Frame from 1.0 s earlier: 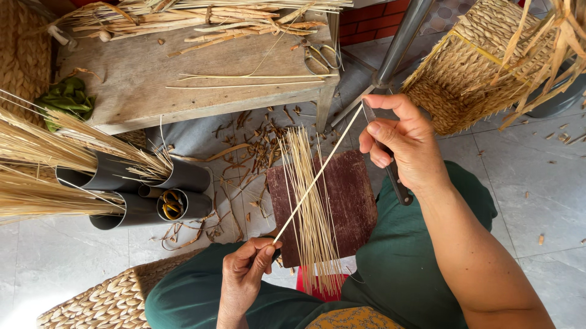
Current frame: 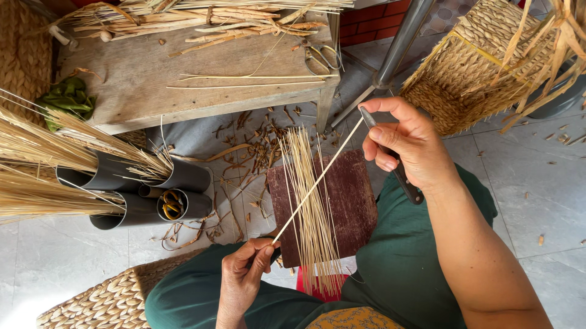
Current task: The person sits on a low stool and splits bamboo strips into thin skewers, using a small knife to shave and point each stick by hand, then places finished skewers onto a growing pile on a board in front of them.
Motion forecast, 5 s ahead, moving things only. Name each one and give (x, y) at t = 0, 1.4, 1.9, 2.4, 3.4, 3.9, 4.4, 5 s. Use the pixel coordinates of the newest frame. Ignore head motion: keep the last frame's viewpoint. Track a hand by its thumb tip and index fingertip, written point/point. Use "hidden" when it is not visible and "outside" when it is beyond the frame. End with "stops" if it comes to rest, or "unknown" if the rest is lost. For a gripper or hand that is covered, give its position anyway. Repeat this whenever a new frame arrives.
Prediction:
thin bamboo stick: (319, 178) (288, 165) (291, 137) (351, 117) (346, 128) (337, 147) (329, 178) (319, 157)
small black-handled knife: (392, 158) (353, 197) (331, 207) (348, 182) (358, 176) (361, 177) (399, 151) (358, 174)
left hand: (271, 248)/(277, 243) (281, 199)/(285, 190) (213, 206)/(208, 202) (305, 209)/(305, 197) (287, 224)/(287, 220) (291, 233)/(293, 225) (272, 244)/(274, 238) (269, 235)/(272, 230)
right hand: (375, 132)/(365, 110) (320, 179)/(305, 168) (312, 197)/(287, 179) (327, 166)/(312, 159) (337, 158)/(323, 153) (339, 159)/(325, 156) (387, 122)/(375, 112) (334, 154)/(320, 145)

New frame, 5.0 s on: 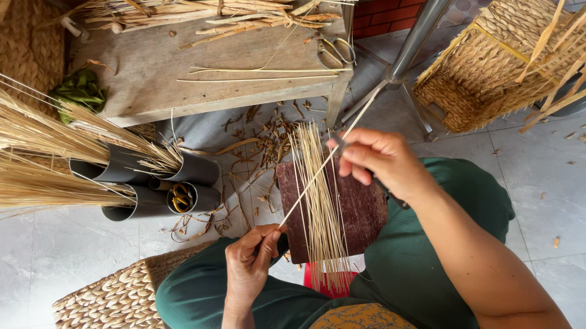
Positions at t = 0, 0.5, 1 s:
thin bamboo stick: (331, 155) (311, 142) (344, 147)
small black-handled knife: (371, 174) (396, 182) (380, 174)
left hand: (278, 233)/(282, 228) (271, 227)/(273, 222) (292, 226)/(296, 222)
right hand: (347, 152)/(332, 144) (368, 153)/(352, 130) (358, 150)/(343, 141)

